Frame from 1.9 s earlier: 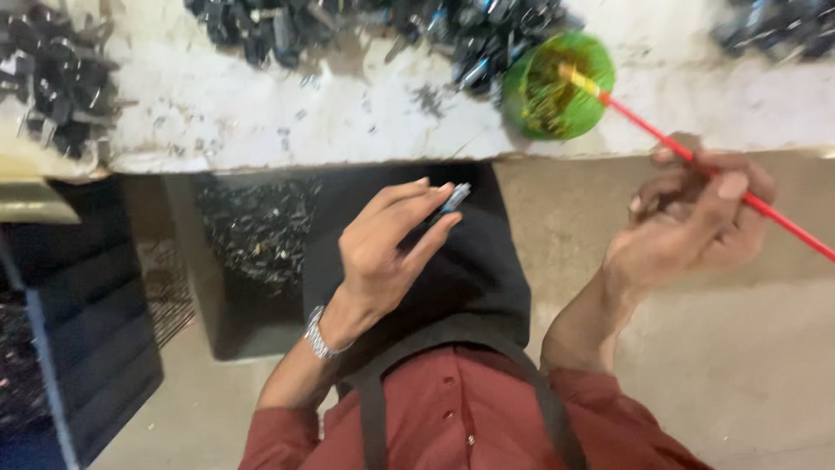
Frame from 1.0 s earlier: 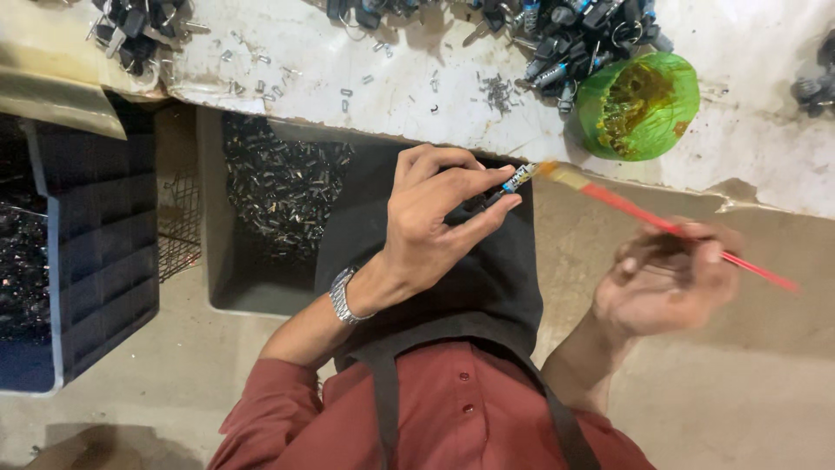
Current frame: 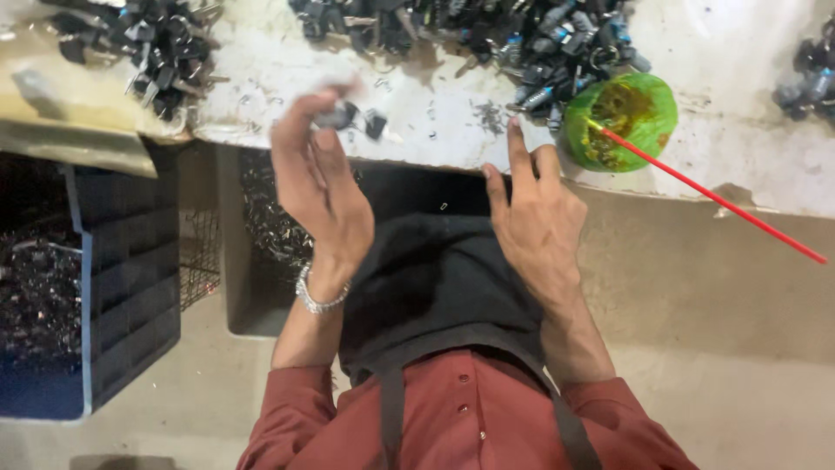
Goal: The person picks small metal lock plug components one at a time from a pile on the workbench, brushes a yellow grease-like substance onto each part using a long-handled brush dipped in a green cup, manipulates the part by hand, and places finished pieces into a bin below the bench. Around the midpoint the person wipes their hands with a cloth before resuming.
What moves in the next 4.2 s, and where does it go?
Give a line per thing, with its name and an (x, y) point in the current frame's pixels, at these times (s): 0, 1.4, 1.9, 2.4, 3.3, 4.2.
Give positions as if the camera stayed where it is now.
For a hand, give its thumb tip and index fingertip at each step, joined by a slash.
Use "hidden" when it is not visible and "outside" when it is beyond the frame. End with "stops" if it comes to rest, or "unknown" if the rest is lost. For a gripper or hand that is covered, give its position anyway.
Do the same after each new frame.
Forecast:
red long-handled brush: (705, 192) (705, 192) (705, 192) (611, 219) (675, 187) (675, 187)
metal lock plug with keys: (347, 117) (492, 189) (463, 185) (471, 194) hidden hidden
left hand: (335, 131)/(336, 102) (474, 226)/(477, 197) (463, 203)/(458, 169) (473, 207)/(460, 177) (385, 51)/outside (379, 104)/(361, 65)
right hand: (492, 169)/(515, 123) (510, 180)/(518, 182) unknown

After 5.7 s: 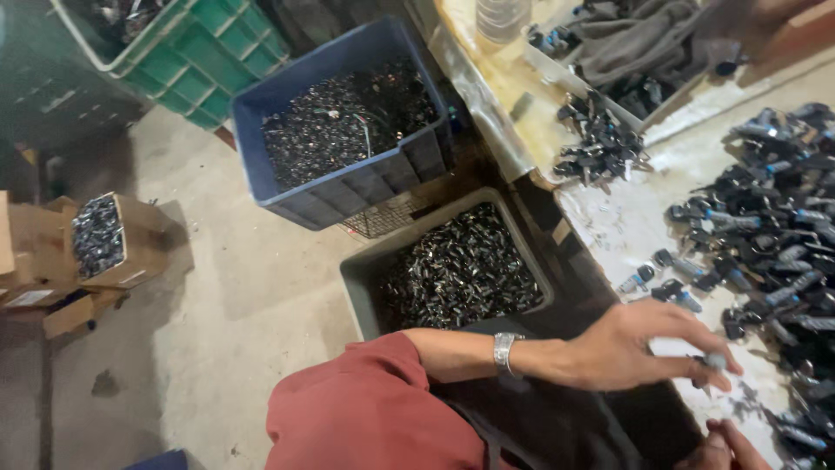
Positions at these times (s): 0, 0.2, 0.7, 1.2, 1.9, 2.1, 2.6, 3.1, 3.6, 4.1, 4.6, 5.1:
metal lock plug with keys: (710, 364) (703, 396) (729, 439) (708, 456) (704, 450) (714, 462) outside (703, 446) hidden hidden hidden hidden
metal lock plug with keys: (678, 295) (678, 295) (678, 295) (678, 295) (678, 295) (678, 295) (678, 295) (678, 295) (684, 312) (668, 380) (691, 468) outside
left hand: (714, 382)/(723, 368) (695, 401)/(712, 386) (694, 447)/(732, 431) (690, 465)/(726, 446) (685, 459)/(719, 443) (694, 462)/(727, 448) outside/(741, 458) (684, 442)/(711, 423) (689, 330)/(712, 315) (679, 393)/(699, 370) outside/(715, 455) outside/(719, 465)
right hand: (711, 414)/(723, 401) (714, 411)/(726, 401) (738, 423)/(749, 420) outside outside outside outside outside outside (727, 462)/(756, 459) outside outside

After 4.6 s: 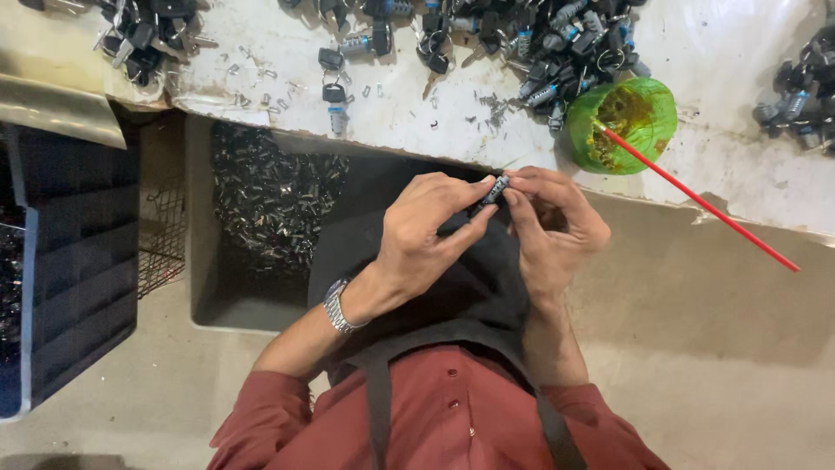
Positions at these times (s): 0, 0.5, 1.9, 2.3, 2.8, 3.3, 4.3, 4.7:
red long-handled brush: (695, 197) (695, 197) (631, 233) (699, 210) (690, 203) stops
metal lock plug with keys: (492, 195) (503, 193) (494, 186) (388, 171) hidden hidden hidden hidden
metal lock plug with keys: (335, 107) (335, 107) (335, 107) (335, 107) (353, 108) (435, 168) (495, 204) (507, 203)
left hand: (487, 209)/(487, 180) (491, 212)/(494, 188) (494, 201)/(488, 173) (390, 192)/(375, 169) (330, 118)/(343, 107) (427, 178)/(431, 154) (493, 221)/(494, 183) (494, 225)/(495, 197)
right hand: (512, 190)/(521, 183) (515, 199)/(526, 196) (654, 252)/(644, 233) (723, 238)/(688, 215) (516, 204)/(528, 187) (481, 185)/(507, 134) (513, 198)/(523, 192) (513, 208)/(530, 202)

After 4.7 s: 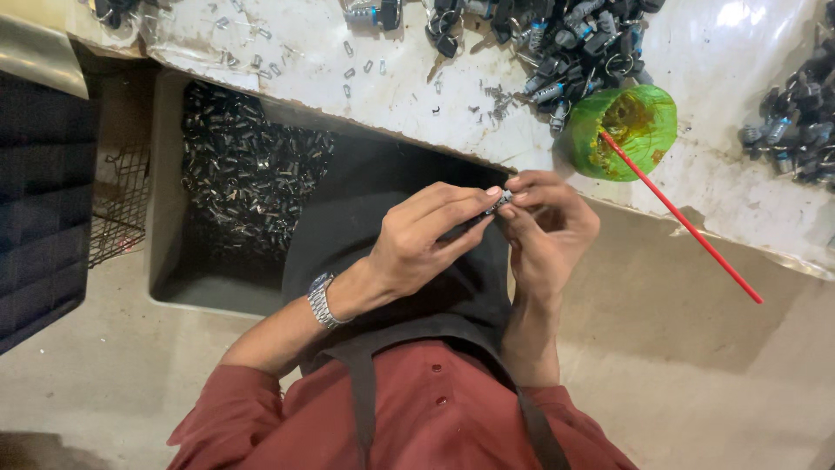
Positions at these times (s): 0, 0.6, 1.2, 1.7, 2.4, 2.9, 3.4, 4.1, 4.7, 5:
red long-handled brush: (678, 215) (693, 220) (580, 213) (577, 214) (681, 215) (681, 215) (681, 215) (681, 215) (681, 215) (679, 224)
metal lock plug with keys: (500, 200) (497, 198) (489, 181) (492, 187) hidden hidden hidden hidden hidden hidden
metal lock plug with keys: (373, 13) (373, 13) (373, 13) (373, 13) (372, 23) (304, 109) (440, 168) (472, 191) (478, 198) (488, 190)
left hand: (486, 221)/(491, 193) (486, 208)/(493, 175) (487, 193)/(486, 159) (491, 196)/(489, 165) (362, 50)/(354, 15) (325, 107)/(310, 95) (435, 185)/(431, 150) (454, 206)/(462, 186) (473, 210)/(468, 186) (472, 200)/(479, 177)
right hand: (504, 206)/(522, 201) (722, 247)/(689, 222) (623, 229)/(605, 219) (634, 239)/(611, 226) (596, 200)/(580, 204) (405, 155)/(412, 92) (468, 183)/(471, 175) (478, 197)/(490, 192) (537, 198)/(545, 201) (705, 226)/(669, 211)

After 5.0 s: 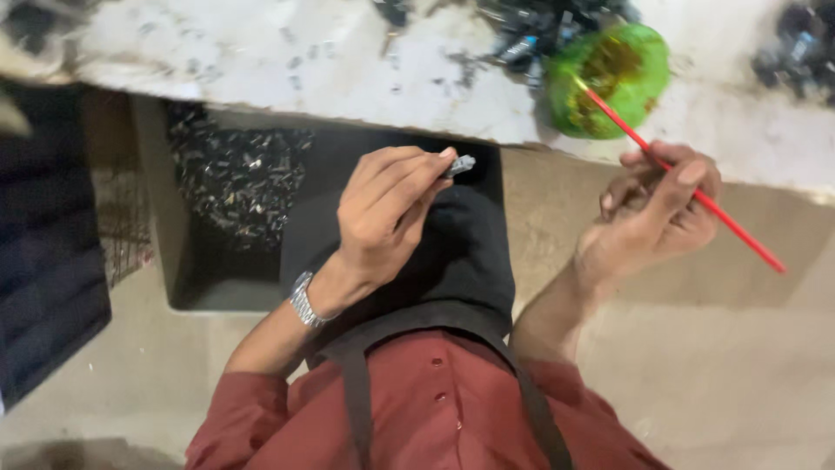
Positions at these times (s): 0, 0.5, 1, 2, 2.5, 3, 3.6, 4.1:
red long-handled brush: (678, 176) (585, 178) (594, 200) (669, 168) (669, 168) (669, 168) (669, 168) (657, 160)
metal lock plug with keys: hidden hidden hidden (370, 2) outside (475, 171) (472, 182) (467, 164)
pair of black keys on a ring: hidden hidden hidden (346, 41) (331, 46) (315, 52) stops
left hand: (446, 179)/(445, 154) (459, 176)/(451, 148) (459, 175)/(451, 149) (340, 71)/(331, 47) (370, 12)/outside (473, 190)/(461, 159) (470, 199)/(461, 165) (463, 179)/(457, 150)
right hand: (711, 173)/(671, 160) (647, 188)/(611, 184) (636, 210)/(613, 193) (489, 158)/(501, 143) (475, 137)/(487, 125) (491, 168)/(502, 159) (586, 167)/(594, 158) (708, 199)/(677, 169)

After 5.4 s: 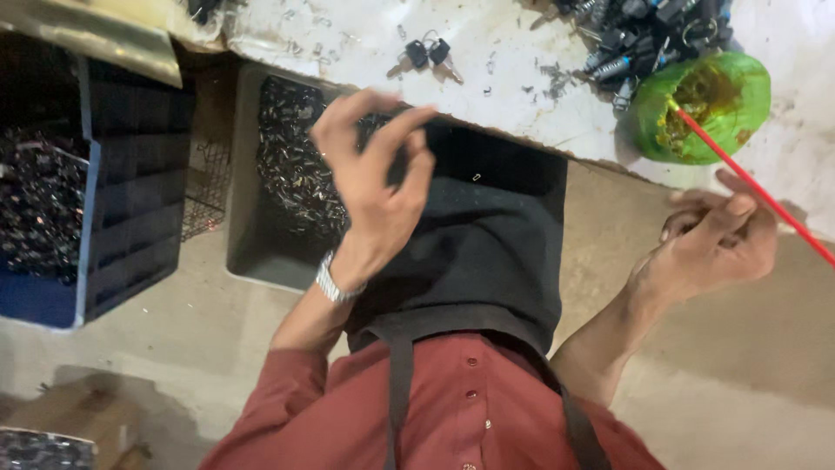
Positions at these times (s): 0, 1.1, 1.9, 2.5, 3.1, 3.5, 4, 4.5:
red long-handled brush: (759, 191) (759, 191) (759, 191) (759, 191) (759, 191) outside (681, 204) (801, 231)
metal lock plug with keys: hidden hidden outside (537, 157) (543, 163) (558, 149) (554, 151) (424, 109)
left hand: (420, 134)/(417, 94) outside (425, 11)/outside (538, 166)/(533, 146) (541, 175)/(534, 155) (540, 166)/(556, 133) (545, 169)/(547, 139) (441, 113)/(427, 86)
right hand: (747, 192)/(716, 183) (551, 111)/(556, 99) (556, 113)/(563, 100) (552, 157)/(565, 149) (611, 167)/(625, 169) (815, 216)/(777, 197) (705, 222)/(687, 204) (774, 225)/(764, 204)

